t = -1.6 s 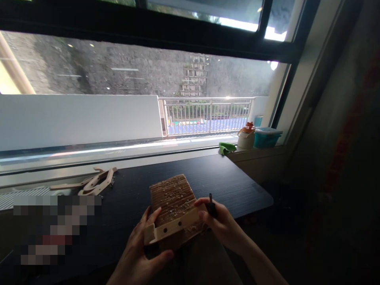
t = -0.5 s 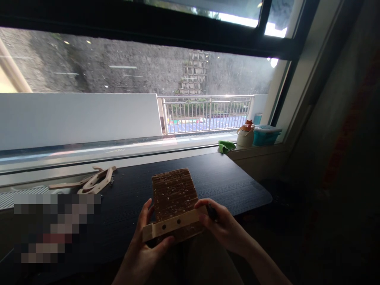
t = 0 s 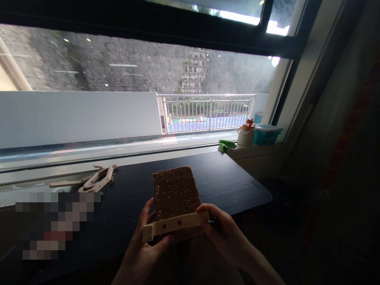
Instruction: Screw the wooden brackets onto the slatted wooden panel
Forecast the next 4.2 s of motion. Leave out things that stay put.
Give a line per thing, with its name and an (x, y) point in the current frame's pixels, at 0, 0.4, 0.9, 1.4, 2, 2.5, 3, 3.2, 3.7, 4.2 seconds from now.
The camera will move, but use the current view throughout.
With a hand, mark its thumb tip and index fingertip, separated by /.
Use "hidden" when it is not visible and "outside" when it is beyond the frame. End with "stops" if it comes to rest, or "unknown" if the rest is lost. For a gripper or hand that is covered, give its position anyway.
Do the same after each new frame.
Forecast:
light wooden hook bracket: (176, 223) (178, 215) (182, 212) (182, 213) (180, 214) (180, 215) (179, 216) (179, 217) (177, 216) (176, 213)
black-handled screwdriver: (214, 223) (211, 212) (223, 228) (205, 242) (201, 198) (195, 195) (183, 201) (182, 202) (178, 201) (177, 209)
left hand: (172, 229)/(153, 200) (162, 223)/(157, 198) (174, 218)/(173, 218) (174, 217)/(172, 222) (174, 216)/(168, 228) (174, 217)/(167, 227) (172, 216)/(166, 227) (172, 217)/(164, 228) (168, 217)/(165, 196) (166, 219)/(159, 204)
right hand: (203, 225)/(197, 214) (200, 211)/(195, 205) (210, 218)/(204, 212) (199, 231)/(191, 231) (207, 207)/(202, 197) (201, 196)/(192, 201) (187, 202)/(182, 207) (186, 203)/(181, 210) (183, 203)/(177, 206) (178, 206)/(172, 205)

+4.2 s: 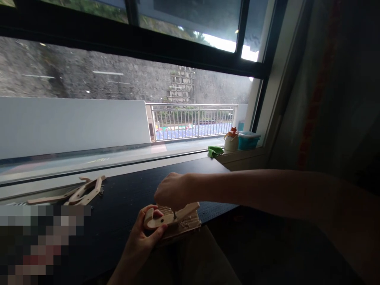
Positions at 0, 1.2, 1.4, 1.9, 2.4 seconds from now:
right hand: (176, 207)/(170, 208) (176, 209)/(174, 206) (175, 205)/(178, 202) (177, 200)/(175, 200) (178, 203)/(174, 204)

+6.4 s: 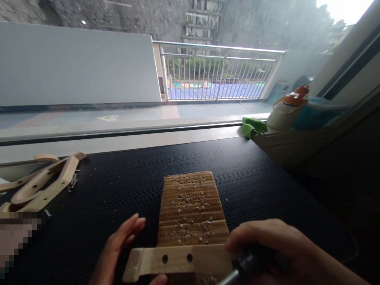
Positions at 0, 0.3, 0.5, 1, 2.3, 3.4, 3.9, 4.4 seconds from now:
light wooden hook bracket: (181, 259) (184, 250) (186, 244) (178, 230) (194, 243) (181, 247) (189, 249) (191, 246)
black-handled screwdriver: (245, 267) (241, 207) (259, 205) (238, 229) (251, 217) (188, 249) stops
right hand: (241, 282)/(228, 252) (241, 224)/(231, 224) (257, 221)/(242, 221) (234, 247)/(215, 237) (255, 229)/(235, 212) (206, 251)/(210, 280) (210, 251)/(216, 278) (217, 256)/outside

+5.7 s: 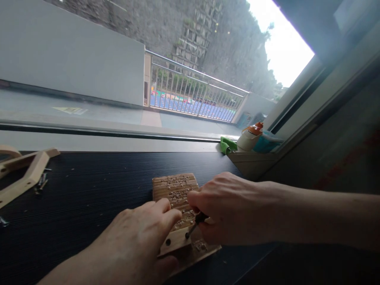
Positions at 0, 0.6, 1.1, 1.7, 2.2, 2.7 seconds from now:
black-handled screwdriver: (199, 219) (201, 221) (197, 226) (198, 224) (203, 222) (207, 221)
left hand: (171, 257)/(180, 234) (178, 234)/(180, 238) (179, 232)/(180, 236) (178, 235)/(180, 237) (176, 234)/(179, 237) (175, 236)/(177, 240)
right hand: (204, 224)/(208, 223) (206, 216)/(214, 218) (208, 228)/(212, 231) (213, 227)/(214, 236) unknown

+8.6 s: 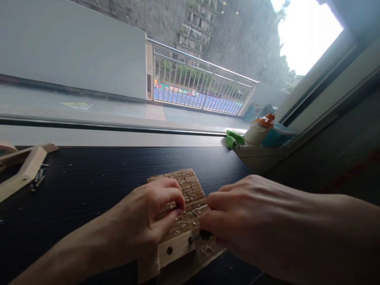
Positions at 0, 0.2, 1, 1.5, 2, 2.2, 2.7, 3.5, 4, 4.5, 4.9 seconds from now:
black-handled screwdriver: (204, 234) hidden hidden hidden (204, 223) (204, 222) (206, 219) (210, 226) (207, 232) (203, 232) hidden
left hand: (181, 215)/(184, 226) (184, 234)/(189, 229) (186, 248)/(189, 230) (185, 249)/(186, 233) (185, 245)/(185, 234) (186, 247)/(185, 233) (185, 246)/(183, 235) (185, 248)/(185, 237) stops
right hand: (217, 234)/(225, 248) (226, 245)/(224, 257) (218, 242)/(219, 256) (219, 244)/(210, 249) (205, 223)/(203, 227) (216, 251)/(211, 266) (211, 223)/(218, 229) (228, 234)/(226, 239) (215, 235)/(220, 240) (211, 236)/(214, 244) (218, 240)/(211, 256)

